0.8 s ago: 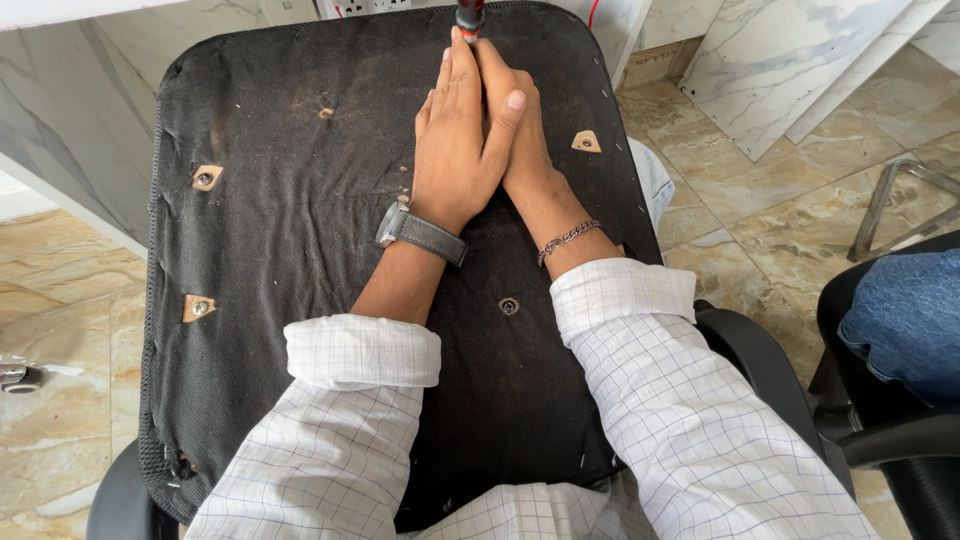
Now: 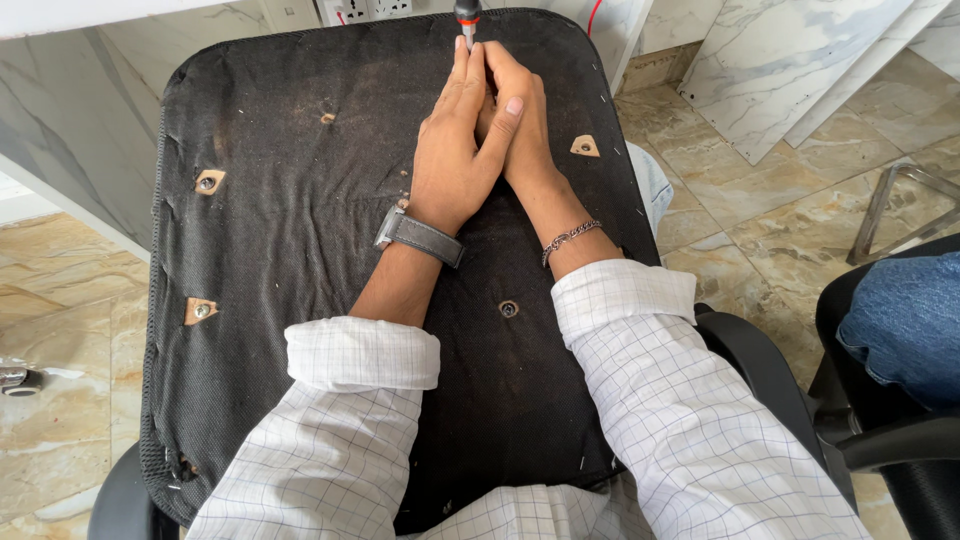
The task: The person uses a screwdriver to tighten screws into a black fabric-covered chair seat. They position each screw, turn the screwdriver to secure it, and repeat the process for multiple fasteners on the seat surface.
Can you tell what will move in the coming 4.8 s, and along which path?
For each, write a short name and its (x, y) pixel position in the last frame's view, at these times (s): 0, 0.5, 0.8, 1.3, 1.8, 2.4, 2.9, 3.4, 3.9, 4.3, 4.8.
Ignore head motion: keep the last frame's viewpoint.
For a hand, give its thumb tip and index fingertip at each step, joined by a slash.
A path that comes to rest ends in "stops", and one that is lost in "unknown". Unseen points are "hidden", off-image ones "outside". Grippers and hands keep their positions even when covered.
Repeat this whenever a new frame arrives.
left hand: (512, 103)/(472, 48) (520, 107)/(475, 49) (524, 113)/(480, 49) (516, 104)/(475, 45) (505, 97)/(477, 45) (499, 93)/(479, 49) (496, 92)/(478, 49) (481, 79)/(478, 47) (492, 90)/(480, 54) (490, 88)/(469, 46) (501, 94)/(467, 44)

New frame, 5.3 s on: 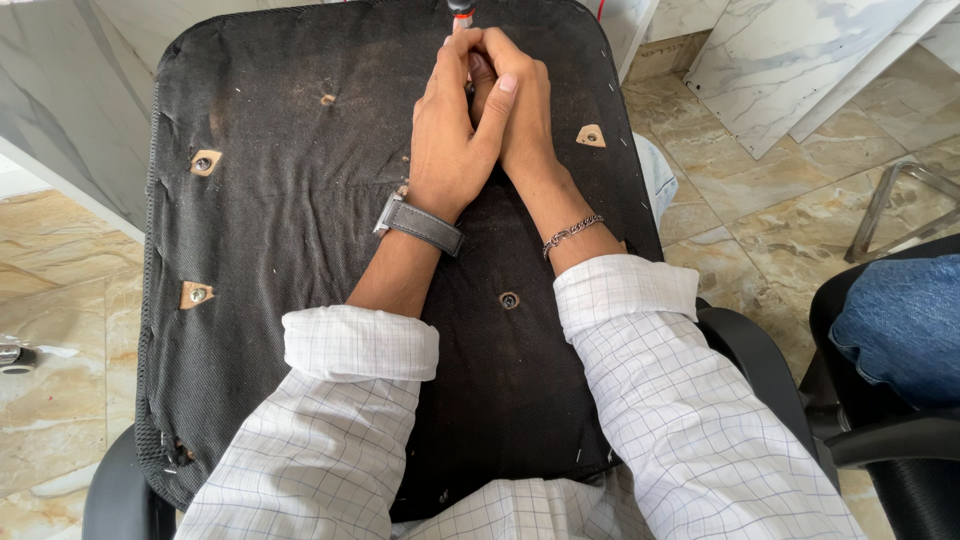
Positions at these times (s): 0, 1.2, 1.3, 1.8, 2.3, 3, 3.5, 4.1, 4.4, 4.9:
red and black screwdriver: (462, 19) (463, 24) (464, 25) (464, 22) (474, 23) (481, 28) (455, 113) (483, 206) (486, 242) (479, 234)
left hand: (510, 81)/(479, 33) (508, 79)/(478, 39) (508, 80)/(478, 42) (507, 81)/(479, 43) (512, 85)/(484, 54) (506, 80)/(477, 33) (416, 92)/(422, 136) (445, 237)/(459, 273) (472, 281)/(476, 298) (492, 296)/(483, 303)
right hand: (475, 56)/(467, 58) (480, 56)/(471, 58) (471, 52)/(473, 58) (475, 54)/(466, 55) (472, 60)/(469, 65) (479, 45)/(477, 59) (484, 92)/(485, 88) (530, 225)/(534, 268) (537, 236)/(543, 275) (542, 228)/(544, 265)

